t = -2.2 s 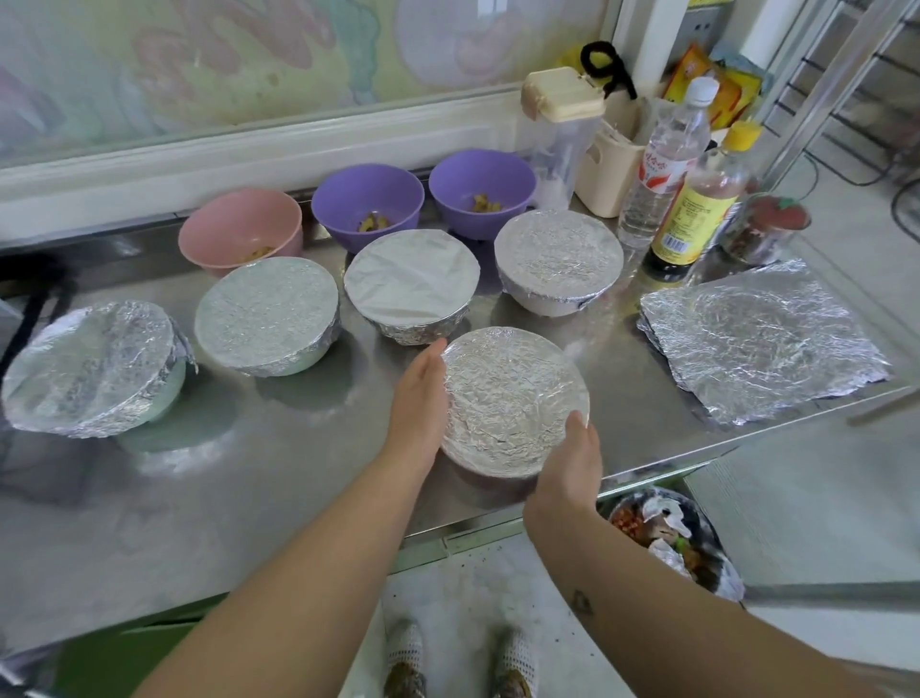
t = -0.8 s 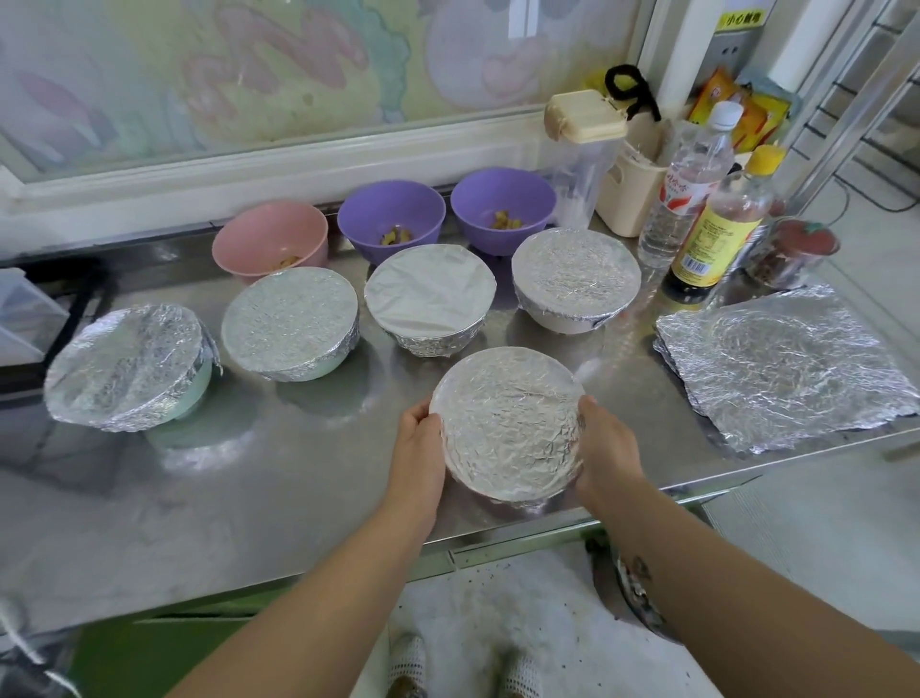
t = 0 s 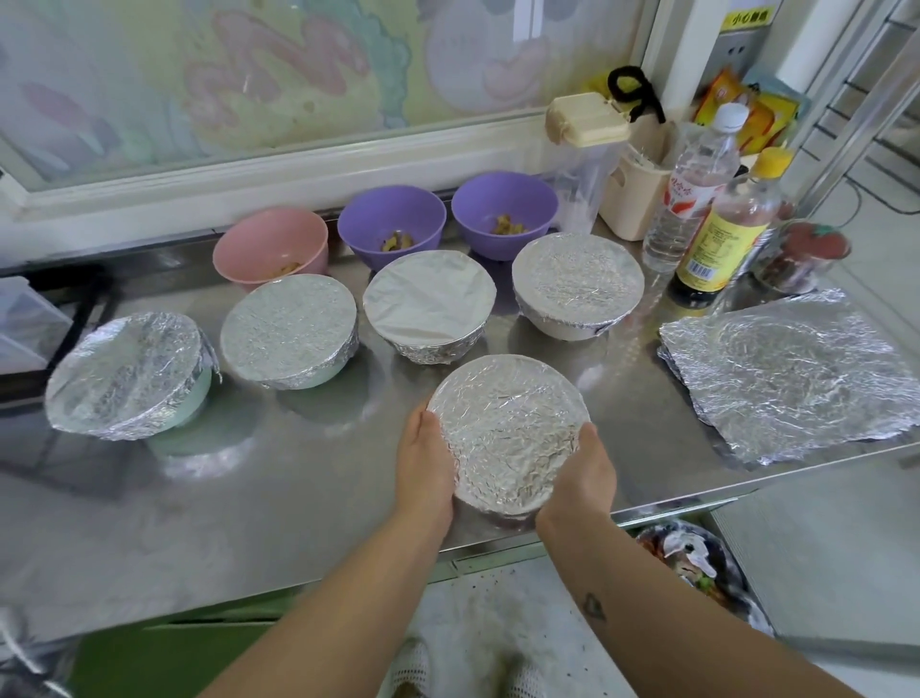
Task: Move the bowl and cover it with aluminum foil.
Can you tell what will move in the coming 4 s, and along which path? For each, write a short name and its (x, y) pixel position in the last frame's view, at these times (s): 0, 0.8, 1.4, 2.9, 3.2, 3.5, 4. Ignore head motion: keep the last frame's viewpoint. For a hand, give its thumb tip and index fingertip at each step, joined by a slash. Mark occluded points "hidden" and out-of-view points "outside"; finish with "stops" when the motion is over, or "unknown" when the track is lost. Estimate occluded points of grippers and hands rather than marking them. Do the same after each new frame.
foil-covered bowl: (509, 433) (510, 426) (443, 302) (177, 287) (150, 276) stops
pink bowl with food pieces: (272, 248) (272, 248) (272, 248) (272, 248) (288, 257) (291, 257) (257, 150)
left hand: (432, 419)/(451, 404) (438, 407)/(455, 391) (371, 290)/(368, 271) (116, 287)/(97, 285) (177, 278)/(182, 258) (199, 295)/(210, 281) (139, 138)/(142, 127)
right hand: (582, 430)/(563, 431) (581, 429)/(564, 420) (517, 262)/(491, 276) (231, 222)/(239, 230) (330, 250)/(333, 252) (336, 258)/(344, 267) (341, 149)/(324, 141)

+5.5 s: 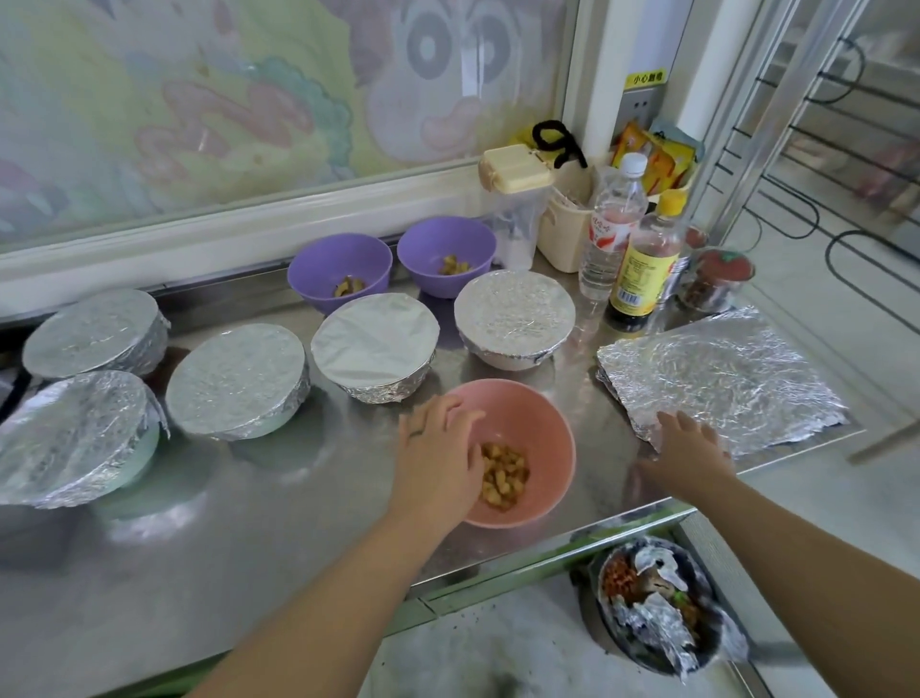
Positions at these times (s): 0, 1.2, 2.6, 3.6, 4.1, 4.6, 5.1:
pink bowl with food pieces: (500, 453) (476, 463) stops
aluminum foil sheet: (723, 383) (618, 341) (463, 470) (474, 471) stops
left hand: (472, 452)/(481, 418) (542, 382)/(549, 399) (471, 452)/(461, 406) (439, 448)/(415, 408) (420, 449)/(412, 414) (469, 439)/(467, 399) (459, 417)/(454, 384)
right hand: (634, 468)/(659, 428) (598, 387)/(603, 390) (496, 439)/(510, 385) (486, 430)/(514, 387) (531, 409)/(530, 437) (476, 430)/(461, 397) (477, 415)/(473, 381)

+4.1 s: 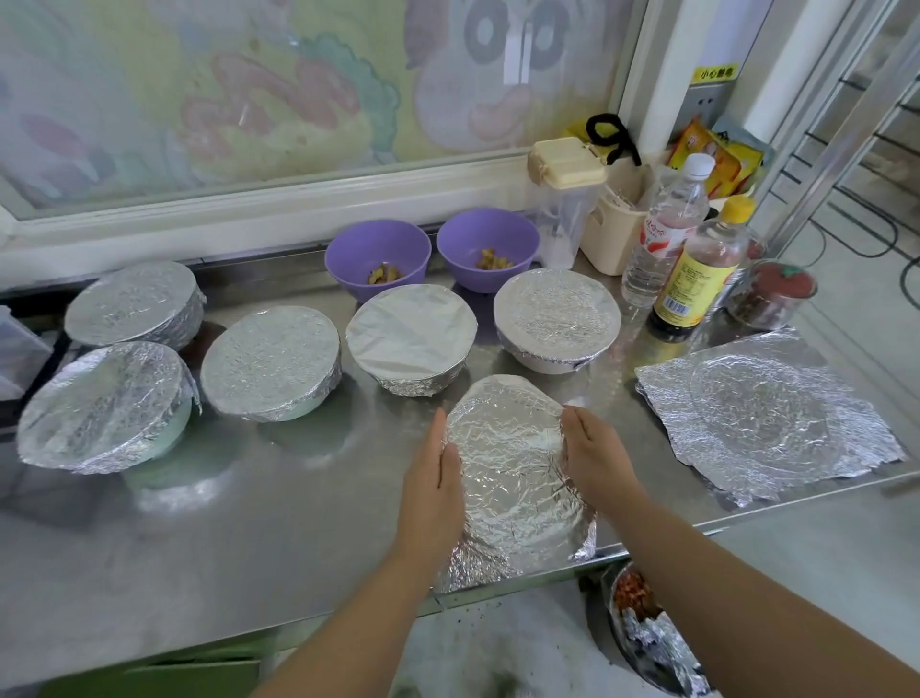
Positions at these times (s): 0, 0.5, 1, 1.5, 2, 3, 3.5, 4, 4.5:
left hand: (451, 449)/(444, 411) (503, 444)/(502, 401) (494, 419)/(489, 384) (472, 406)/(480, 395) (534, 525)/(493, 417) (524, 559)/(505, 430) (531, 481)/(502, 409) (462, 446)/(443, 409) (453, 447)/(478, 448)
right hand: (568, 416)/(565, 445) (511, 435)/(496, 398) (511, 419)/(508, 382) (504, 421)/(508, 380) (527, 542)/(532, 399) (520, 555)/(516, 427) (510, 453)/(527, 383) (571, 433)/(559, 406) (568, 431)/(544, 438)

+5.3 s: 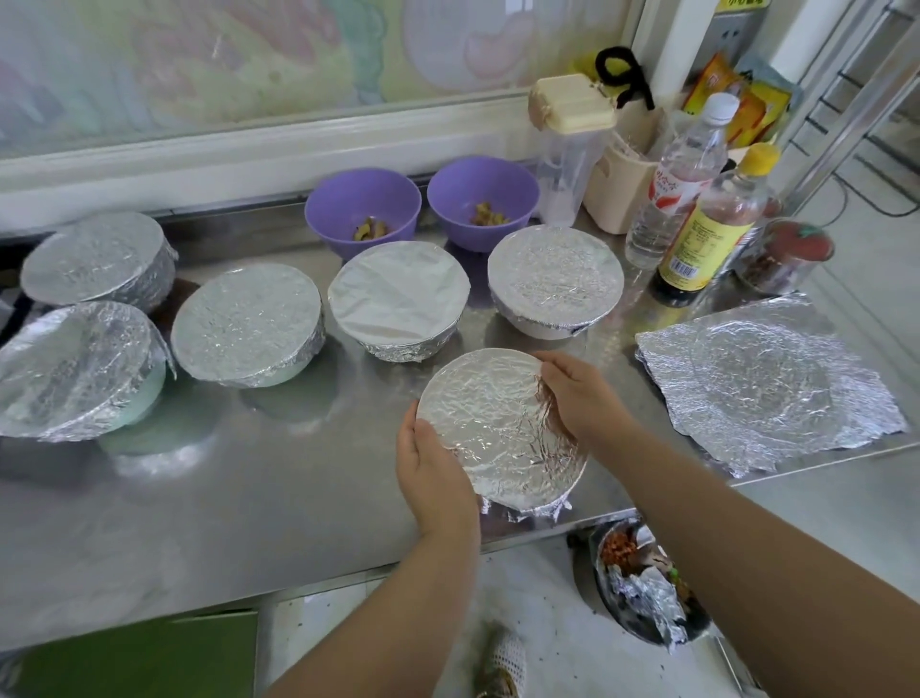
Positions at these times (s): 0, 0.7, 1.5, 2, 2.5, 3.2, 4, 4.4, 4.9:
left hand: (423, 428)/(426, 399) (493, 412)/(499, 371) (414, 423)/(427, 451) (422, 430)/(434, 439) (414, 412)/(410, 384) (439, 378)/(460, 369) (459, 353)/(479, 371) (421, 425)/(424, 409) (448, 468)/(433, 440)
right hand: (547, 368)/(524, 370) (525, 362)/(520, 327) (504, 387)/(513, 341) (504, 388)/(514, 341) (507, 382)/(520, 345) (508, 359)/(505, 381) (495, 357)/(502, 379) (455, 406)/(483, 333) (433, 477)/(451, 346)

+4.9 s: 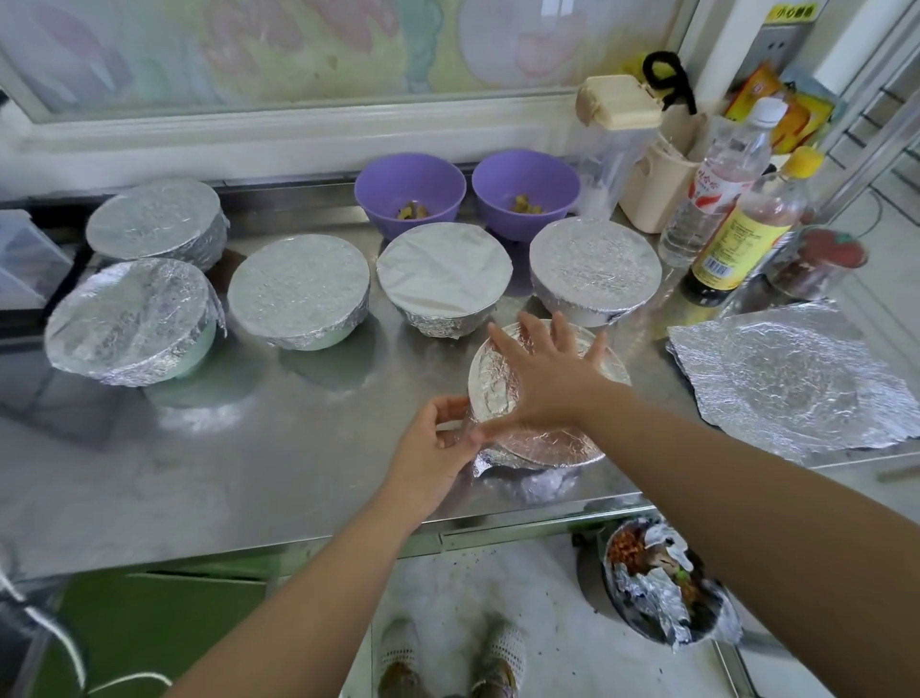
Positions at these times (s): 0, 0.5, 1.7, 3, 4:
left hand: (485, 435)/(471, 409) (477, 426)/(469, 424) (461, 345)/(526, 382) (484, 446)/(475, 432) (484, 457)/(476, 452)

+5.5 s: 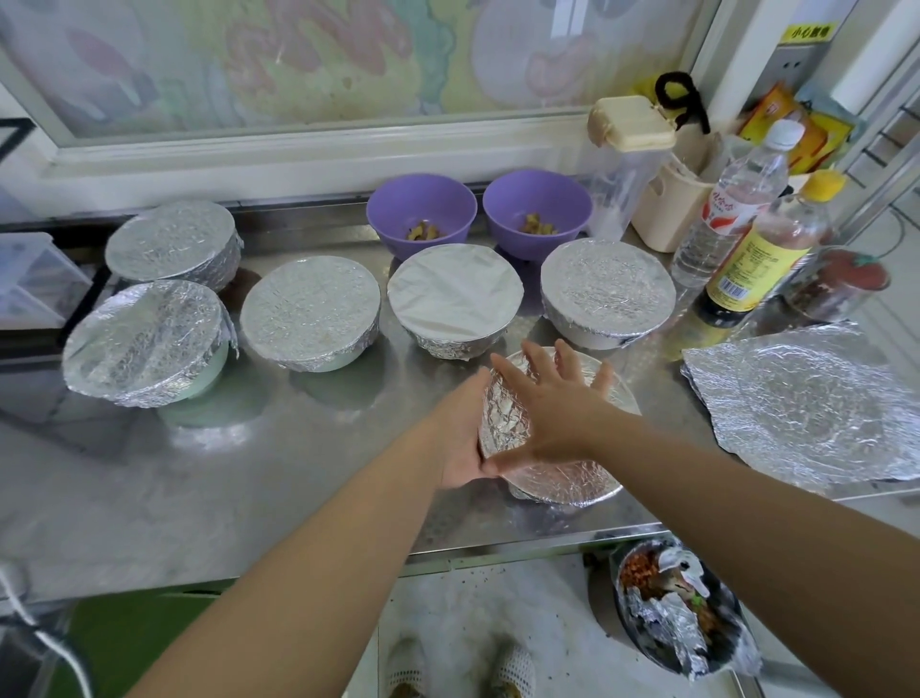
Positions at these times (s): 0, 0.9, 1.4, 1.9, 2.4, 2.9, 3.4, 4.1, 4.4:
left hand: (500, 363)/(528, 389) (510, 493)/(496, 463) (493, 507)/(493, 467) (486, 520)/(480, 482) (520, 505)/(488, 468) (500, 485)/(485, 487) (499, 489)/(485, 477) (485, 411)/(528, 403) (494, 378)/(538, 394)
right hand: (484, 476)/(495, 353) (503, 502)/(495, 366) (501, 502)/(495, 364) (502, 501)/(495, 365) (503, 502)/(496, 364) (503, 500)/(496, 364) (501, 499)/(497, 364) stops

